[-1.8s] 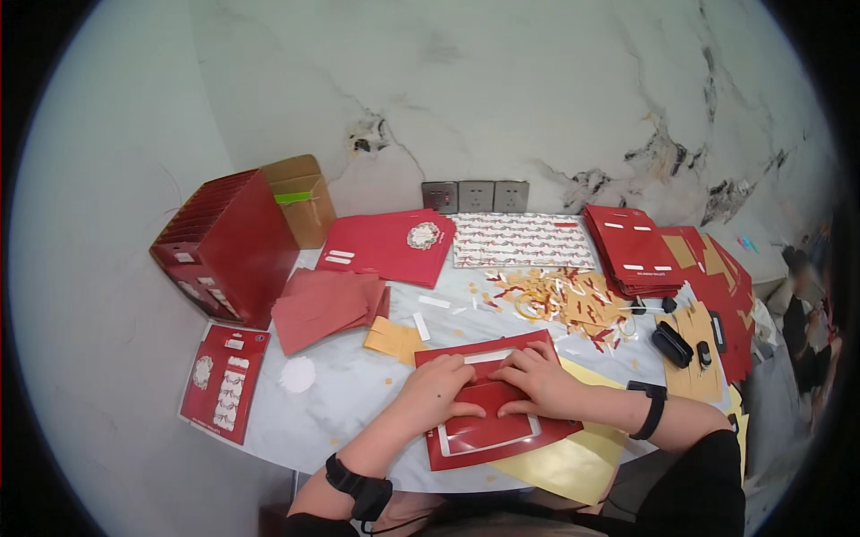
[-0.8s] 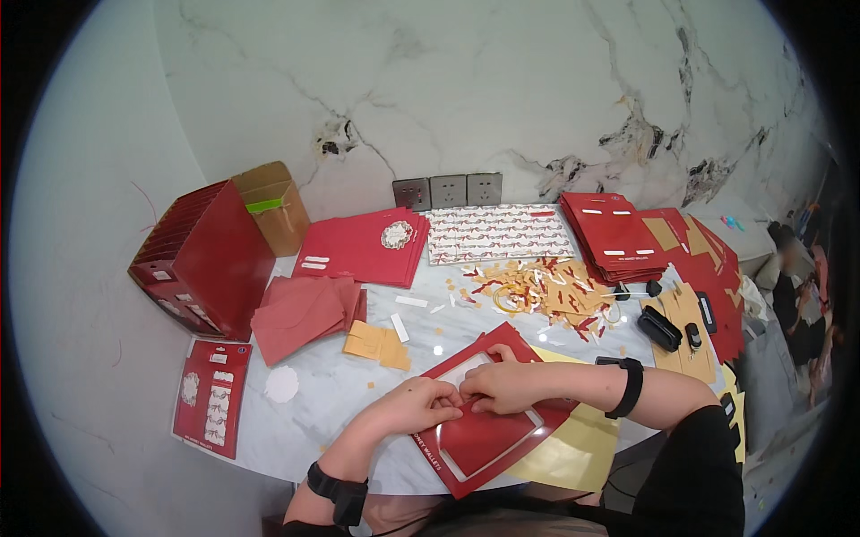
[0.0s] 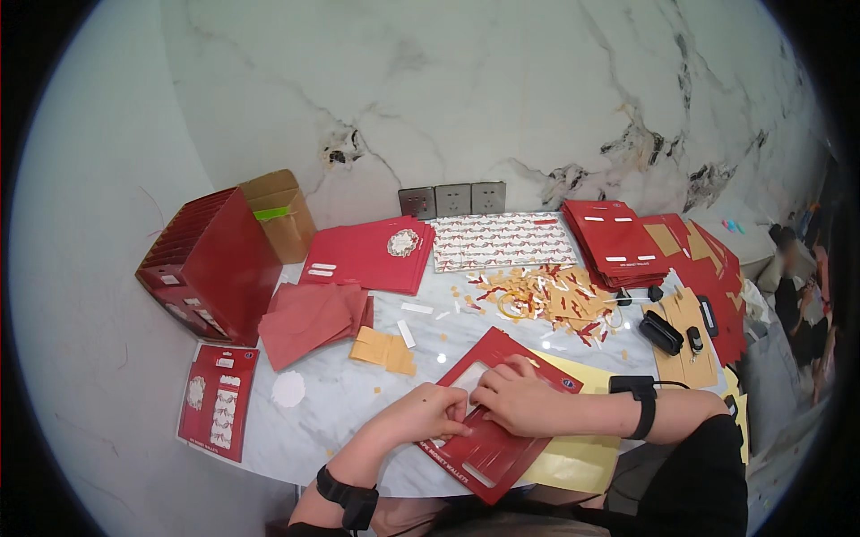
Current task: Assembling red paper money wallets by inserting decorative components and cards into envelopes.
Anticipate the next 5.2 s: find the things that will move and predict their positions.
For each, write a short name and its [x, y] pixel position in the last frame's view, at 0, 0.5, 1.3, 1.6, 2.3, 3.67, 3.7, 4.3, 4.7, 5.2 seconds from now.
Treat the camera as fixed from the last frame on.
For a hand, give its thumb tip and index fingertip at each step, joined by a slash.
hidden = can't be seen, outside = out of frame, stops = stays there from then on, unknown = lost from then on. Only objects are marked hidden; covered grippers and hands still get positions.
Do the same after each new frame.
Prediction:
red money wallet packaging sleeve with windows: [493, 416] [499, 425] [500, 444] [490, 458] [481, 359] [492, 380] [492, 379] [485, 379] stops
left hand: [468, 429]/[454, 420] [480, 448]/[484, 439] [494, 465]/[497, 455] [495, 422]/[499, 374] [453, 371]/[433, 372] [454, 358]/[472, 360] [456, 359]/[473, 362] [446, 363]/[465, 365] [439, 362]/[453, 368] [469, 398]/[480, 358]
right hand: [490, 410]/[477, 401] [501, 421]/[498, 405] [534, 433]/[522, 399] [525, 431]/[501, 406] [522, 392]/[522, 338] [506, 386]/[489, 343] [505, 386]/[488, 339] [495, 389]/[495, 347] [490, 394]/[498, 361] [486, 397]/[491, 357]

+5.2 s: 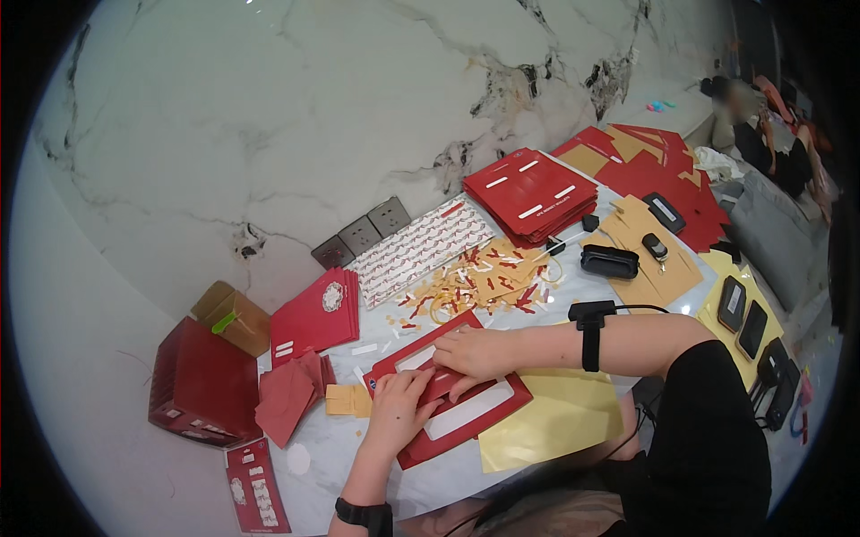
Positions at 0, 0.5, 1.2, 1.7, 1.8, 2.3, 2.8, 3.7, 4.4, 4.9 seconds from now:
red money wallet packaging sleeve with windows: [449, 388] [448, 416] [449, 443] [444, 447] [444, 445] [446, 446] [449, 445] [473, 432] [468, 425] [458, 422]
left hand: [441, 408]/[432, 370] [461, 422]/[435, 397] [451, 462]/[436, 439] [443, 463]/[432, 436] [442, 461]/[432, 435] [443, 461]/[439, 436] [444, 459]/[445, 436] [420, 434]/[409, 400] [448, 456]/[442, 432] [449, 450]/[438, 416]
right hand: [456, 401]/[447, 363] [475, 415]/[451, 389] [461, 426]/[450, 419] [453, 432]/[438, 424] [453, 429]/[438, 421] [460, 434]/[433, 422] [463, 434]/[443, 425] [449, 438]/[458, 406] [468, 428]/[456, 422] [462, 422]/[444, 416]

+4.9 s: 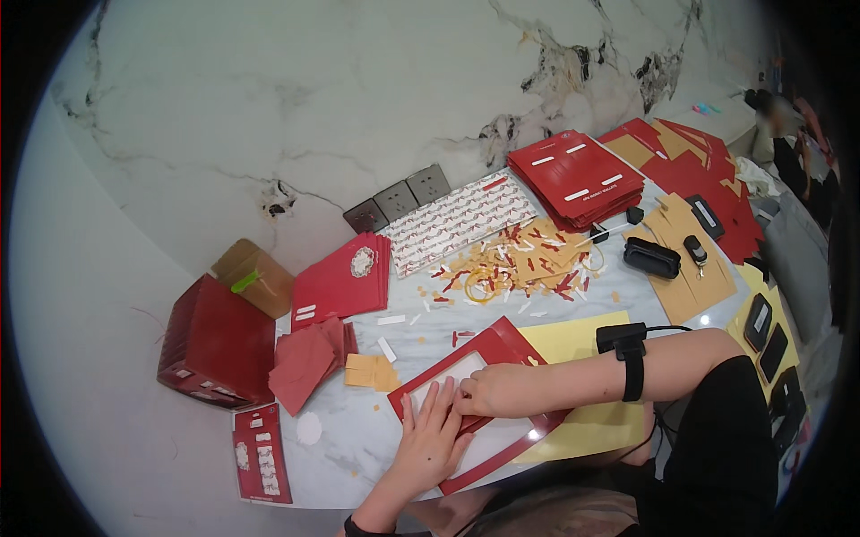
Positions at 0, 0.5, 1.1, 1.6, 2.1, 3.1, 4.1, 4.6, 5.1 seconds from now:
red money wallet card with wreath: [341, 281] [341, 281] [341, 281] [341, 281] [341, 281] [341, 282] [340, 302] [352, 324] [336, 325]
right hand: [484, 407]/[465, 399] [492, 427]/[466, 399] [513, 456]/[475, 396] unknown

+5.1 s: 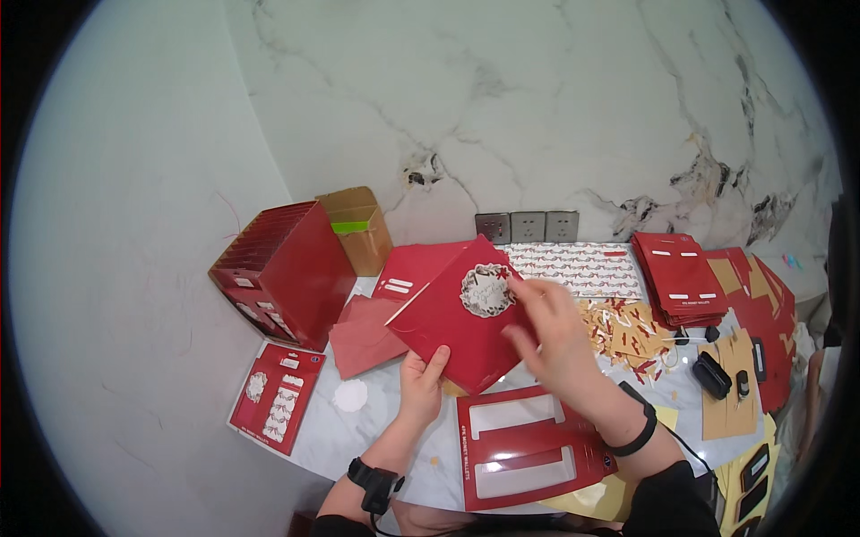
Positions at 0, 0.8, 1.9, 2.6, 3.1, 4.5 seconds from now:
red money wallet card with wreath: [461, 317] [495, 323] [580, 261] [569, 267] [481, 298] [445, 355]
bunch of red envelopes: [367, 337] [367, 337] [381, 329] [378, 319] [422, 349] [456, 358]
left hand: [443, 348]/[445, 331] [421, 337]/[411, 331] [397, 345]/[392, 328] [379, 332]/[371, 335] [381, 344]/[370, 341] [437, 369]/[410, 343]
right hand: [517, 329]/[525, 281] [518, 339]/[515, 318] [590, 282]/[602, 213] [584, 288]/[569, 271] [509, 356]/[495, 324] [496, 366]/[477, 345]

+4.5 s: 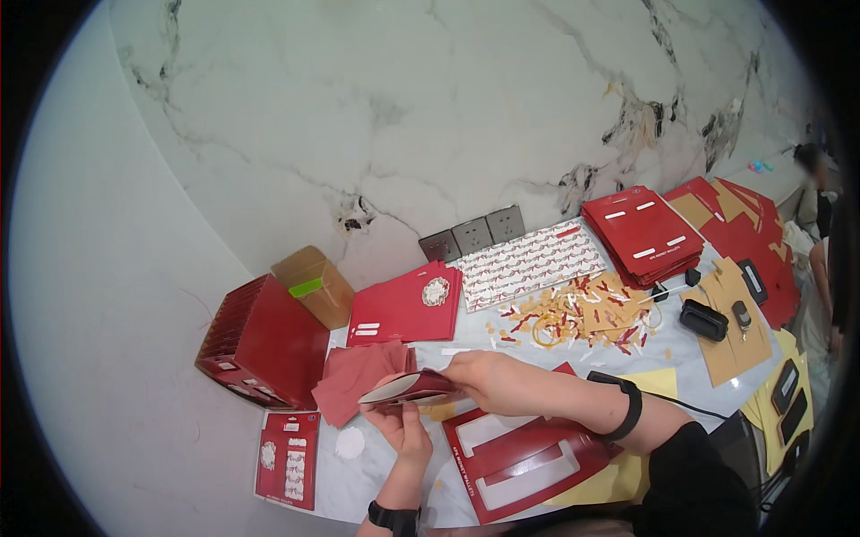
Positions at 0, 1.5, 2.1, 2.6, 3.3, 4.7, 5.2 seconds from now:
red money wallet card with wreath: [406, 389] [343, 371] [345, 375] [346, 370] [409, 377] [412, 414] [406, 417]
bunch of red envelopes: [425, 387] [392, 365] [389, 366] [392, 365] [423, 372] [425, 409] [420, 415]
red money wallet card with wreath: [406, 307] [406, 307] [397, 307] [412, 298] [463, 325] [455, 339] [448, 350]
left hand: [408, 403]/[376, 386] [342, 378]/[337, 366] [343, 381]/[344, 369] [343, 378]/[345, 362] [404, 388]/[409, 358] [401, 426]/[414, 392] [403, 430]/[411, 394]
right hand: [462, 385]/[440, 371] [450, 310]/[466, 318] [438, 316]/[456, 306] [461, 289]/[468, 283] [519, 288]/[523, 255] [492, 321]/[477, 299] [496, 325]/[484, 287]

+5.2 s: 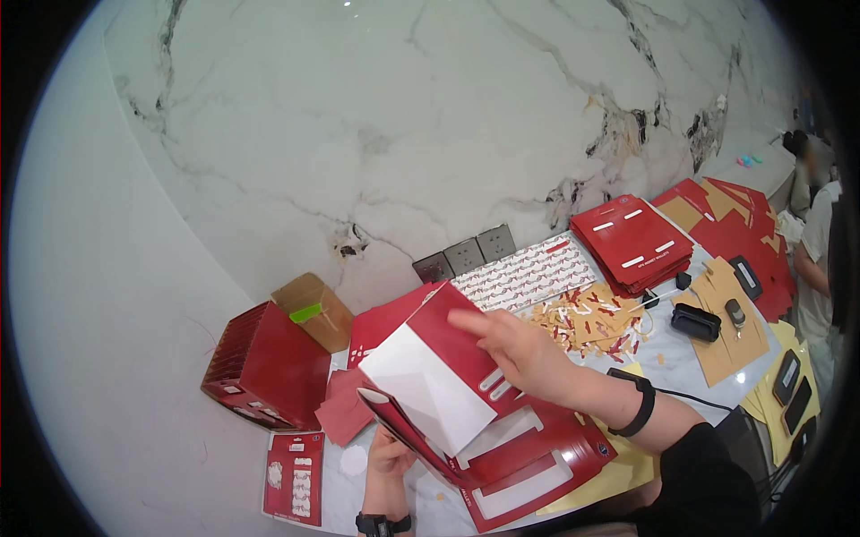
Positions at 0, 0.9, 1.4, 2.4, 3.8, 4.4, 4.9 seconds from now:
red money wallet card with wreath: [406, 434] [402, 449] [426, 418] [413, 374] [441, 377] [480, 408] [449, 374]
bunch of red envelopes: [418, 431] [412, 446] [430, 420] [419, 379] [444, 382] hidden hidden
red money wallet card with wreath: [441, 368] [433, 386] [450, 396] [430, 391] [448, 396] [480, 414] [452, 378]
left hand: [403, 445]/[409, 411] [386, 441]/[399, 440] [422, 423]/[435, 394] [433, 405]/[393, 376] [458, 411]/[447, 392] [474, 442]/[474, 419] [435, 413]/[431, 388]
right hand: [484, 343]/[471, 308] [457, 413]/[437, 387] [463, 383]/[442, 369] [464, 397]/[460, 376] [483, 393]/[478, 387] [488, 397]/[477, 364] [478, 356]/[489, 343]

